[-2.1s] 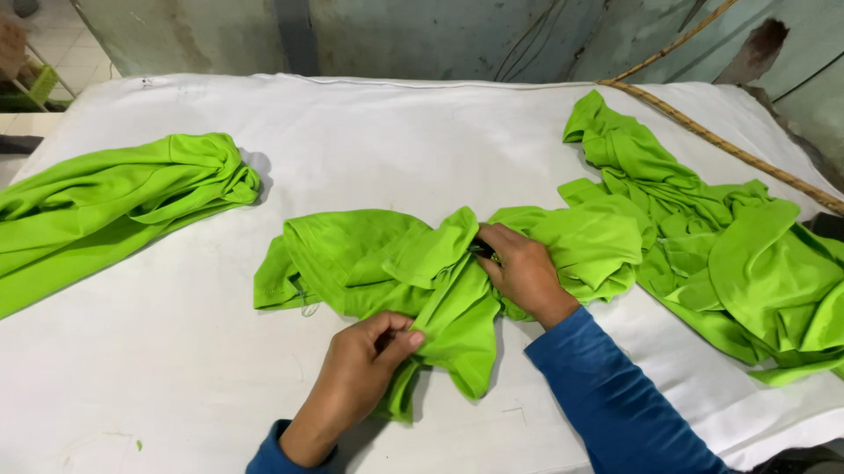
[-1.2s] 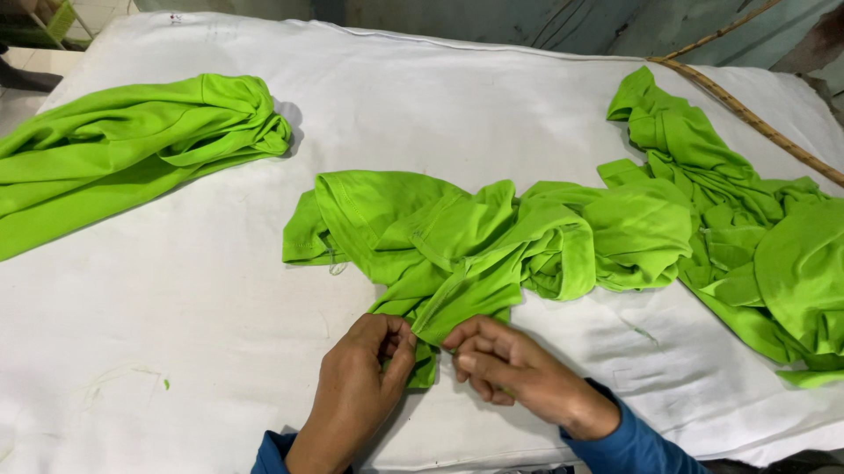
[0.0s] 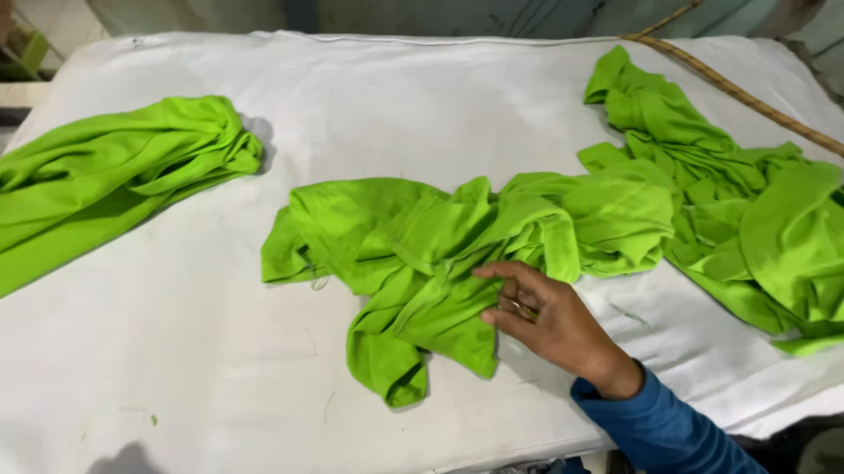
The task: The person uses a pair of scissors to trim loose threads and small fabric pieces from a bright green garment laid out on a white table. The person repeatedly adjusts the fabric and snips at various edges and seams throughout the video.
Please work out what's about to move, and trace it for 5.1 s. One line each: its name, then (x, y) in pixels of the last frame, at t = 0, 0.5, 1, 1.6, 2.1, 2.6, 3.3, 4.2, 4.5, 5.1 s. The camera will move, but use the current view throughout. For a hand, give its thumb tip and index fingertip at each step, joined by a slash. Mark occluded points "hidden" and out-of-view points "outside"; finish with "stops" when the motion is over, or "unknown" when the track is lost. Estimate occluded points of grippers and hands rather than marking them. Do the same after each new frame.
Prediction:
bright green shirt: (455, 253) (459, 271) (460, 274) (364, 251) (405, 239) (445, 222) (390, 242) (385, 252) stops
small black thread scissors: (520, 307) (584, 288) (641, 272) (711, 186) (626, 234) (637, 313) (485, 318) (483, 413) (488, 413) (504, 379)
right hand: (491, 320)/(485, 279) (401, 430)/(370, 407) (645, 275)/(635, 248) (683, 194)/(679, 179) (606, 244)/(609, 210) (644, 320)/(600, 295) (473, 329)/(463, 305) (483, 396)/(480, 391) (489, 395)/(483, 391) (487, 389)/(480, 374)

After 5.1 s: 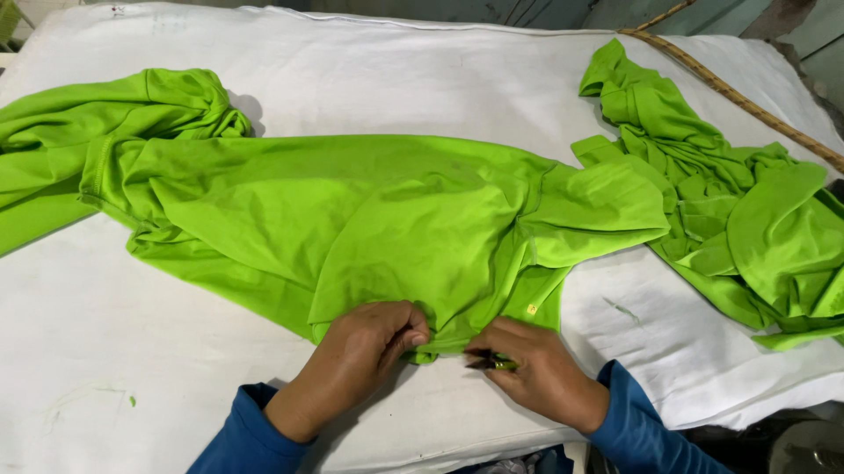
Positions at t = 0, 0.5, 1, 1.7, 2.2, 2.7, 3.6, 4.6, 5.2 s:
small black thread scissors: (493, 362) (460, 329) (454, 330) (449, 319) (446, 310) (465, 299) (470, 192) (621, 163) (512, 217)
left hand: (427, 337)/(418, 346) (418, 331)/(421, 335) (420, 329)/(417, 332) (423, 314)/(417, 317) (422, 302)/(417, 303) (398, 275)/(398, 283) (407, 167)/(410, 165) (253, 290)/(244, 280) (408, 337)/(360, 253)
right hand: (476, 372)/(470, 356) (450, 350)/(447, 336) (446, 350)/(441, 340) (448, 336)/(441, 325) (444, 325)/(438, 316) (457, 321)/(453, 288) (462, 203)/(467, 179) (598, 173)/(605, 164) (496, 233)/(505, 210)

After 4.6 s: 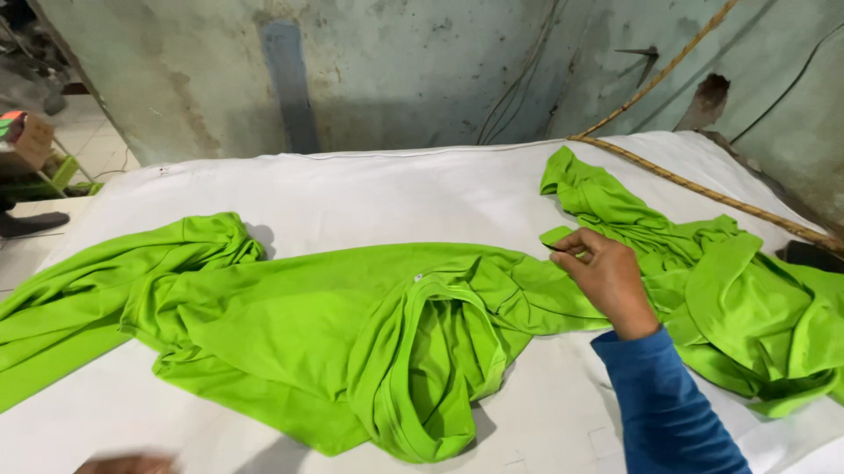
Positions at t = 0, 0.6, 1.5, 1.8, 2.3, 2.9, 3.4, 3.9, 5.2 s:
bright green shirt: (356, 329) (369, 331) (348, 319) (346, 321) (341, 316) (341, 310) stops
small black thread scissors: (570, 253) (487, 306) (518, 251) (464, 295) (470, 289) (472, 285) (442, 295) (485, 278) (474, 292)
left hand: (260, 397)/(253, 389) (397, 429)/(351, 354) (435, 314)/(410, 269) (432, 323)/(410, 281) (438, 311)/(433, 302) (419, 301)/(424, 306) (422, 307)/(423, 311) (413, 300)/(421, 305) (391, 290)/(401, 295)
right hand: (553, 263)/(557, 254) (475, 322)/(482, 301) (491, 262)/(492, 247) (442, 312)/(444, 306) (446, 313)/(446, 305) (455, 305)/(463, 276) (452, 309)/(444, 298) (463, 302)/(472, 283) (456, 303)/(468, 283)

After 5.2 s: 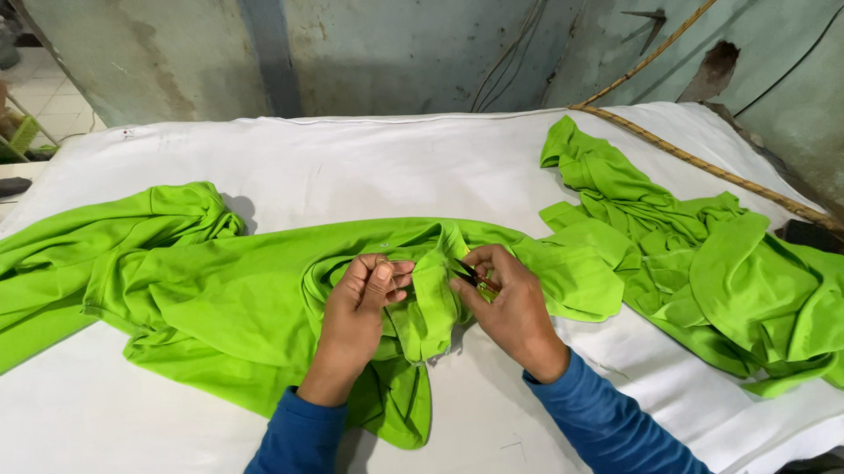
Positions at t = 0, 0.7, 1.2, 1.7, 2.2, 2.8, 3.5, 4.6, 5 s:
small black thread scissors: (475, 276) (449, 277) (460, 275) (462, 277) (429, 279) (437, 278) (427, 282) (434, 273) (509, 257)
left hand: (384, 273)/(396, 280) (426, 296)/(406, 265) (404, 284)/(404, 272) (382, 273)/(390, 272) (392, 275)/(398, 274) (389, 273)/(393, 274) (391, 279)/(394, 279) (390, 278)/(395, 278) (279, 467)/outside
right hand: (455, 289)/(468, 267) (437, 291)/(442, 275) (446, 291)/(455, 265) (447, 300)/(457, 268) (420, 294)/(419, 279) (425, 291)/(426, 277) (418, 299)/(419, 279) (425, 286)/(430, 269) (478, 264)/(486, 246)

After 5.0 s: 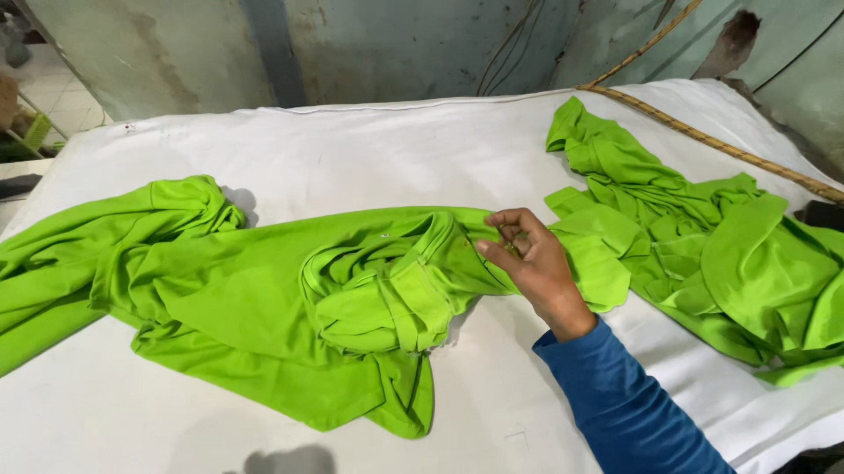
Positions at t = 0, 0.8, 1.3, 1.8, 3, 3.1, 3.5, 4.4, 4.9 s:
small black thread scissors: (512, 245) (490, 252) (493, 242) (478, 254) (444, 287) (442, 284) (460, 281) (469, 277) (485, 261)
left hand: (283, 456)/(278, 465) (430, 288)/(428, 276) (414, 321)/(428, 333) (426, 287)/(407, 271) (422, 291)/(423, 283) (423, 291)/(422, 285) (411, 308)/(412, 307) (430, 366)/(419, 320) (425, 299)/(431, 298)
right hand: (480, 253)/(488, 234) (460, 256)/(466, 268) (465, 245)/(484, 258) (450, 270)/(454, 259) (453, 300)/(447, 288) (452, 297)/(447, 290) (459, 291)/(457, 283) (449, 293)/(461, 310) (460, 269)/(462, 284)

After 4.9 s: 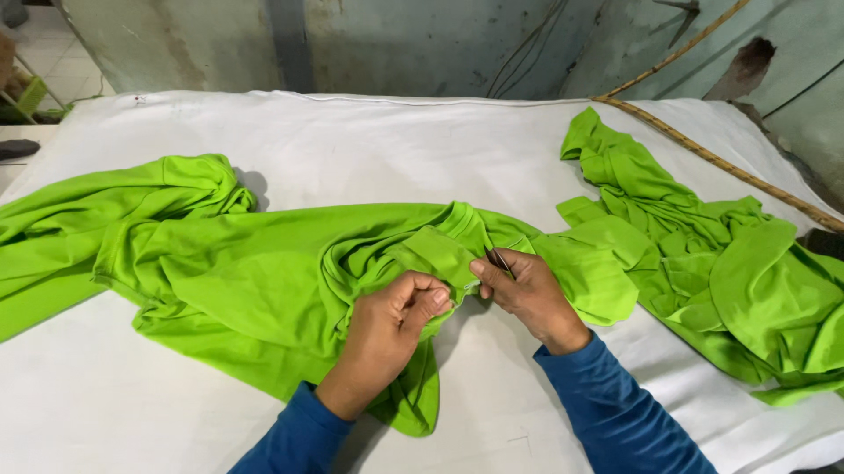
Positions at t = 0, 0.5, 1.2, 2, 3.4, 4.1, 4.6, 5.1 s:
small black thread scissors: (501, 265) (505, 267) (478, 304) (563, 252) (528, 267) (508, 298) (544, 255) (457, 260)
left hand: (444, 298)/(449, 298) (449, 306)/(455, 306) (444, 307)/(443, 306) (259, 363)/(256, 363) (486, 295)/(482, 295) (481, 297)/(474, 302) (305, 333)/(288, 334) (44, 401)/(22, 369)
right hand: (476, 270)/(476, 285) (476, 272)/(497, 297) (471, 324)/(478, 309) (539, 271)/(551, 253) (508, 288)/(506, 257) (491, 315)/(494, 308) (532, 273)/(537, 264) (440, 270)/(427, 225)

